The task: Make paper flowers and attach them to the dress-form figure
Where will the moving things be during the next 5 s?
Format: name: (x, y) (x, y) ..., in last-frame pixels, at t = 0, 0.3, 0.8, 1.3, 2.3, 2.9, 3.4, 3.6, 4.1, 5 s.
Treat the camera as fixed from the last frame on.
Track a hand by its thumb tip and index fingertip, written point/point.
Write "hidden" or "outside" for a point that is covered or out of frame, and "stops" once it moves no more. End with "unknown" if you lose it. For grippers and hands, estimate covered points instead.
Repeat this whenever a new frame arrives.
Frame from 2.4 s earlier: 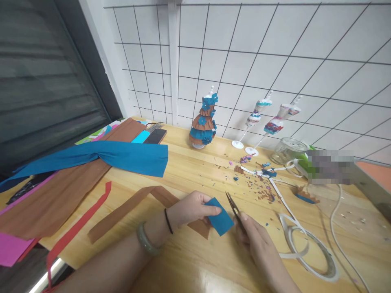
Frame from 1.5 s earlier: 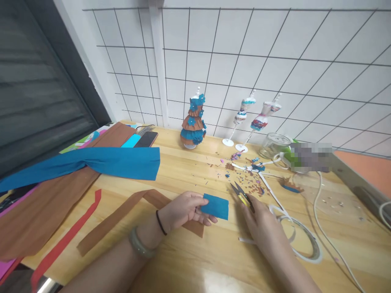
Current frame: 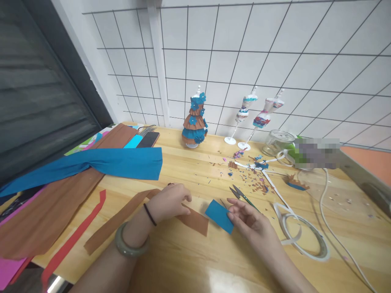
small blue paper rectangle: (220, 216) (218, 219) (218, 221) (218, 219) (214, 213) (218, 200) (226, 197) (216, 207) (214, 211) (209, 227)
narrow brown crepe paper strip: (146, 195) (147, 195) (151, 196) (152, 193) (152, 193) (152, 193) (147, 188) (145, 183) (148, 179) (145, 181)
left hand: (189, 211)/(191, 202) (189, 208)/(190, 212) (193, 203)/(206, 190) (220, 219)/(219, 192) (216, 206)/(212, 182) (220, 209)/(214, 186) (199, 196)/(202, 187) (192, 188)/(197, 183) (195, 191)/(202, 189) (196, 186)/(196, 186)
right hand: (230, 213)/(227, 203) (228, 214)/(225, 204) (226, 217)/(225, 205) (226, 217)/(224, 206) (222, 226)/(215, 222) (226, 220)/(221, 215) (230, 212)/(228, 210) (224, 219)/(219, 219) (222, 223)/(215, 226) (247, 208)/(242, 199)

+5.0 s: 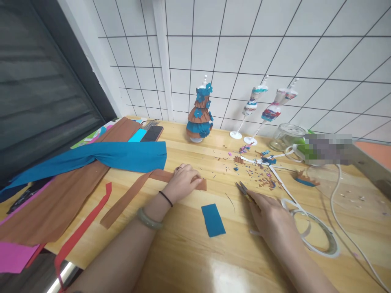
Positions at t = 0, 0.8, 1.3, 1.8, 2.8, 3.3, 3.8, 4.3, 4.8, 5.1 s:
yellow and black thread snips: (248, 195) (236, 202) (237, 204) (240, 203) (239, 203) (238, 202) (238, 203) (238, 203) (253, 195) (247, 204)
narrow brown crepe paper strip: (150, 174) (164, 188) (168, 192) (170, 192) (171, 193) (171, 192) (172, 194) stops
left hand: (200, 180)/(200, 180) (220, 191)/(216, 175) (226, 199)/(226, 196) (228, 202)/(227, 200) (229, 201)/(225, 201) (227, 198)/(223, 197) (232, 207)/(230, 206) (232, 207)/(230, 206) (230, 210)/(228, 199) (232, 221)/(234, 195)
right hand: (253, 203)/(247, 194) (239, 204)/(227, 198) (237, 206)/(226, 200) (237, 207)/(226, 198) (236, 208)/(226, 199) (236, 208)/(225, 202) (237, 208)/(224, 199) (237, 208)/(223, 201) (248, 197)/(250, 188) (238, 213)/(235, 196)

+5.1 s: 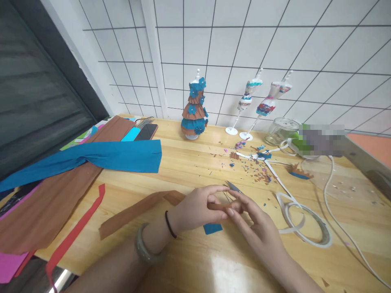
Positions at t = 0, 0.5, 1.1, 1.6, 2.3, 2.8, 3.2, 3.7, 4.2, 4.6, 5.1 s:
small blue paper rectangle: (212, 228) (212, 228) (212, 228) (212, 228) (212, 228) (209, 213) (210, 208) (215, 202) (216, 200) (215, 195) (215, 195)
narrow brown crepe paper strip: (162, 195) (205, 196) (201, 179) (176, 195) (183, 181) (184, 184) (182, 178) (183, 178) (183, 174) (181, 167) (179, 167)
left hand: (228, 218)/(230, 191) (205, 201)/(208, 185) (164, 157)/(163, 148) (178, 166)/(173, 162) (187, 178)/(180, 171) (190, 177)/(185, 165) (198, 188)/(191, 173) (190, 183)/(188, 170) (195, 186)/(192, 172) (194, 203)/(190, 178) (193, 206)/(192, 181)
right hand: (234, 210)/(230, 192) (263, 184)/(262, 174) (241, 195)/(241, 186) (218, 214)/(214, 214) (208, 237)/(198, 233) (219, 224)/(214, 213) (216, 221)/(213, 212) (216, 222)/(210, 213) (216, 223)/(208, 216) (209, 228)/(200, 220) (200, 221)/(201, 221)

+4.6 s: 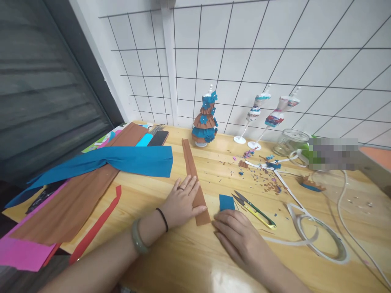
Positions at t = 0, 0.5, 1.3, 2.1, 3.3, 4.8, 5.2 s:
left hand: (205, 208)/(200, 184) (205, 211)/(202, 187) (205, 227)/(200, 222) (203, 218)/(198, 221) (200, 218)/(195, 224) (196, 218)/(194, 225) (196, 218)/(195, 224)
right hand: (221, 233)/(212, 225) (212, 226)/(212, 227) (210, 220)/(206, 221) (211, 220)/(206, 220) (208, 223)/(205, 221) (208, 219)/(207, 223) (208, 219)/(207, 225)

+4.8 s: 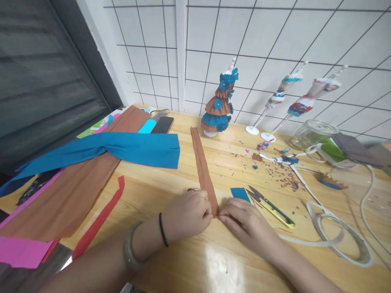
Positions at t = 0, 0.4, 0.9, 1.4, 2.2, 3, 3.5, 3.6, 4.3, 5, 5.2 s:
left hand: (209, 214)/(207, 220) (209, 214)/(207, 220) (209, 216)/(206, 221) (211, 213)/(207, 220) (209, 214)/(206, 220) (213, 215)/(209, 217) (210, 213)/(210, 215) (211, 214)/(210, 217) (213, 208)/(213, 213) (218, 207)/(220, 211) (222, 211)/(225, 216)
right hand: (223, 216)/(221, 220) (223, 216)/(222, 222) (223, 215)/(222, 221) (223, 215)/(224, 221) (223, 215)/(226, 222) (229, 222)/(218, 220) (228, 221)/(217, 221) (228, 221)/(218, 221) (225, 220)/(218, 220) (230, 211)/(225, 204) (231, 213)/(228, 211)

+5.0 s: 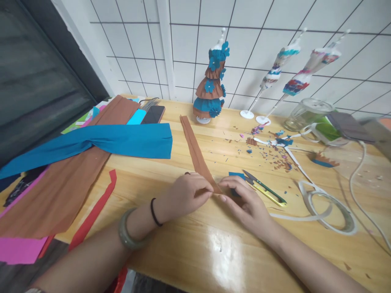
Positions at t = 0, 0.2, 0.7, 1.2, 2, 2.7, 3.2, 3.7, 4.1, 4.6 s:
left hand: (210, 193)/(213, 197) (215, 197)/(218, 201) (216, 198)/(219, 200) (213, 194)/(216, 192) (211, 192)/(214, 193) (211, 194)/(214, 195) (218, 202)/(216, 200) (213, 197)/(219, 195) (217, 197)/(215, 200) (212, 195)/(209, 206)
right hand: (222, 196)/(218, 189) (223, 198)/(220, 196) (224, 196)/(221, 197) (224, 195)/(223, 194) (229, 195)/(226, 196) (229, 196)/(226, 198) (225, 199)/(225, 199) (224, 199)/(220, 196) (225, 198)/(222, 196) (225, 196)/(222, 192)

